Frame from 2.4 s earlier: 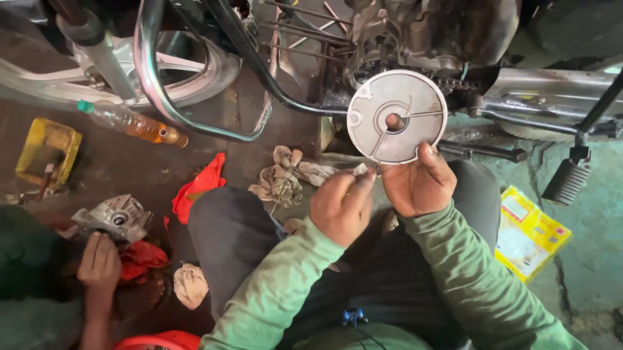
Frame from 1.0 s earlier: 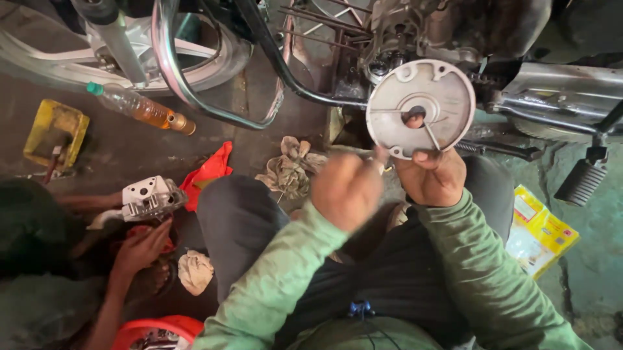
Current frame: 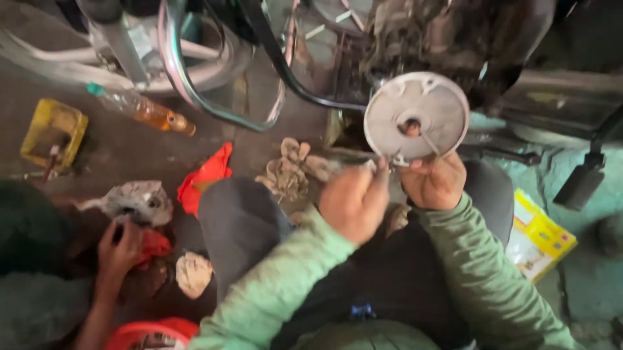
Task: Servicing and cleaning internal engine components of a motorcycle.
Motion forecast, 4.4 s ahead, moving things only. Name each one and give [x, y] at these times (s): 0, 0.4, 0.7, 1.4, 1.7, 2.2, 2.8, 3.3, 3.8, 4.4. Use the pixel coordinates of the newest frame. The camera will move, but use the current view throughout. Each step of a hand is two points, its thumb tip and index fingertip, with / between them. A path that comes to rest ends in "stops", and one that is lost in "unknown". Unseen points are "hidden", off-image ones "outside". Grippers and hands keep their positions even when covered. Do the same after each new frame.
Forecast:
round silver metal engine plate: [416, 119] [424, 115] [421, 117] [406, 130] [414, 138] [406, 142] [398, 150] [407, 148] [393, 156] [390, 157]
left hand: [376, 178]/[381, 155] [364, 162]/[366, 148] [382, 176]/[380, 166] [395, 200]/[401, 181] [384, 193]/[399, 164] [384, 195]/[399, 172] [390, 205]/[401, 184] [388, 212]/[405, 191] [399, 199]/[415, 173] [397, 210]/[411, 182]
right hand: [420, 162]/[419, 124] [421, 162]/[427, 130] [424, 156]/[425, 119] [464, 139]/[418, 125] [461, 161]/[413, 105] [450, 165]/[415, 122] [462, 152]/[406, 125] [474, 157]/[414, 125] [463, 152]/[404, 139] [456, 146]/[395, 145]

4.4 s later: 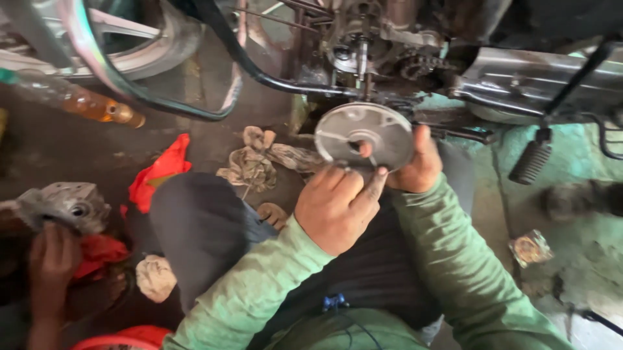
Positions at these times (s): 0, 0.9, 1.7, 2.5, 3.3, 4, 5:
round silver metal engine plate: [364, 139] [375, 128] [402, 119] [435, 104] [408, 107] [418, 144] [413, 133]
dirty beige rag: [255, 162] [255, 162] [255, 162] [262, 154] [279, 158] [399, 199] [436, 143]
left hand: [374, 196]/[387, 166] [325, 141]/[330, 107] [358, 168]/[365, 145] [272, 158]/[260, 146] [286, 144]/[274, 137] [397, 215]/[406, 186] [444, 176]/[434, 133]
right hand: [431, 125]/[370, 127] [428, 123]/[381, 112] [460, 131]/[416, 104] [506, 112]/[435, 70] [479, 79]/[403, 56] [484, 122]/[409, 79] [458, 107]/[407, 72]

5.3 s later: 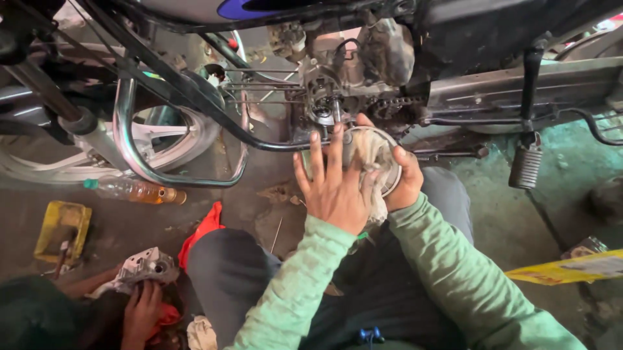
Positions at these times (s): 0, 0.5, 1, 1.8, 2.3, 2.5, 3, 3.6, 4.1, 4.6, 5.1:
round silver metal engine plate: [365, 162] [368, 165] [387, 156] [363, 154] [370, 161] [361, 178] [370, 168] [375, 171] [379, 173] [366, 179] [348, 167]
dirty beige rag: [370, 170] [358, 160] [359, 174] [350, 136] [365, 147] [345, 203] [358, 192] [347, 211] [334, 222] [374, 191] [389, 206]
left hand: [376, 173]/[360, 144] [375, 178]/[354, 144] [355, 189]/[352, 168] [364, 155]/[359, 121] [363, 146]/[360, 118] [359, 193]/[360, 162] [363, 153]/[359, 135] [376, 195]/[368, 164] [367, 199]/[368, 171] [367, 186]/[370, 164] [362, 188]/[360, 162]
right hand: [399, 148]/[358, 119] [396, 164]/[360, 122] [421, 147]/[381, 109] [380, 153]/[359, 119] [361, 157]/[358, 133] [374, 153]/[370, 131] [366, 155]/[365, 159] [393, 133]/[378, 147] [381, 148]/[382, 156] [375, 148]/[368, 161] [376, 149]/[340, 134]

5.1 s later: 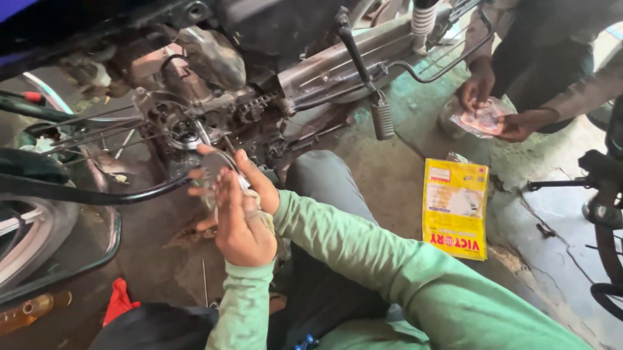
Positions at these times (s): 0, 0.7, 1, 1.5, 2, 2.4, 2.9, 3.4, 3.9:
round silver metal engine plate: [222, 185] [219, 202] [199, 242] [218, 236] [257, 149] [222, 198] [185, 201] [195, 198] [209, 193]
dirty beige rag: [253, 214] [148, 231] [132, 244] [241, 231] [245, 245] [212, 259] stops
left hand: [241, 200]/[228, 175] [140, 216]/[141, 199] [136, 227]/[133, 219] [177, 216]/[180, 207] [230, 248]/[224, 248] [200, 228]/[203, 207] [167, 246]/[164, 220] [203, 241]/[162, 208] [190, 240]/[180, 252]
right hand: [243, 154]/[205, 154] [240, 154]/[182, 171] [202, 205]/[179, 198] [211, 212]/[200, 212] [265, 119]/[254, 113] [231, 164]/[221, 156] [218, 183]/[190, 158] [226, 200]/[197, 159] [232, 192]/[206, 152]

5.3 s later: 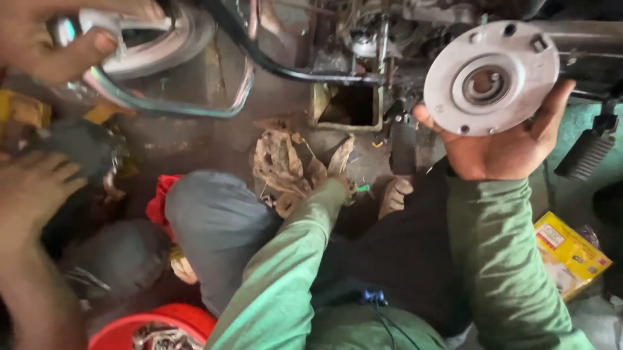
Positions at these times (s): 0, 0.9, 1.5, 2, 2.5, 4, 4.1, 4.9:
round silver metal engine plate: [491, 79] hidden hidden hidden hidden [356, 165] stops
long thin screwdriver: hidden hidden hidden hidden hidden [306, 249] [310, 255] [316, 215]
left hand: [84, 131]/[99, 119] [266, 227]/[257, 196] [206, 286]/[196, 275] [234, 205]/[231, 197] [261, 209]/[259, 206] [278, 301]/[281, 272] [282, 302]/[284, 274] [290, 250]/[285, 248]

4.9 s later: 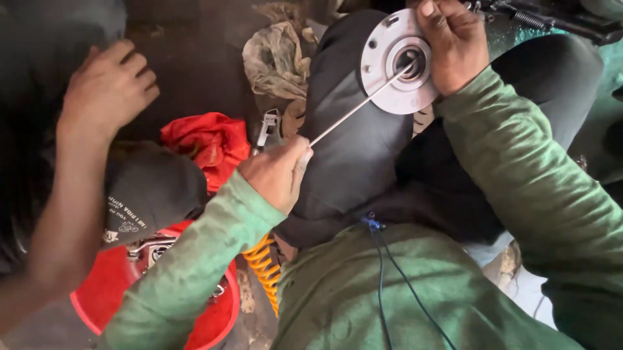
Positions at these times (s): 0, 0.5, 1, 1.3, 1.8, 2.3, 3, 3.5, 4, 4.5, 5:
round silver metal engine plate: [404, 62] [401, 66] [407, 62] [382, 84] [378, 73] [382, 84] [390, 76] [393, 77] [405, 74] [377, 100] [372, 70]
long thin screwdriver: [346, 117] [345, 115] [347, 111] [312, 150] [324, 152] [338, 141] [334, 119] [334, 118] [336, 124] [318, 156] [311, 153]
left hand: [308, 156]/[301, 153] [310, 148]/[307, 146] [308, 145]/[305, 136] [288, 193]/[289, 169] [308, 217]/[310, 177] [311, 208]/[315, 165] [292, 160]/[308, 130] [295, 155]/[310, 127] [295, 172]/[309, 138] [291, 212]/[296, 179] [283, 214]/[289, 176]
right hand: [426, 5]/[416, 27] [427, 12]/[412, 32] [431, 10]/[421, 21] [395, 34]/[396, 39] [405, 22]/[397, 39] [392, 15]/[396, 39] [414, 16]/[407, 22] [422, 30]/[416, 19] [445, 22]/[429, 45] [399, 46]/[393, 47] [412, 44]/[408, 39]

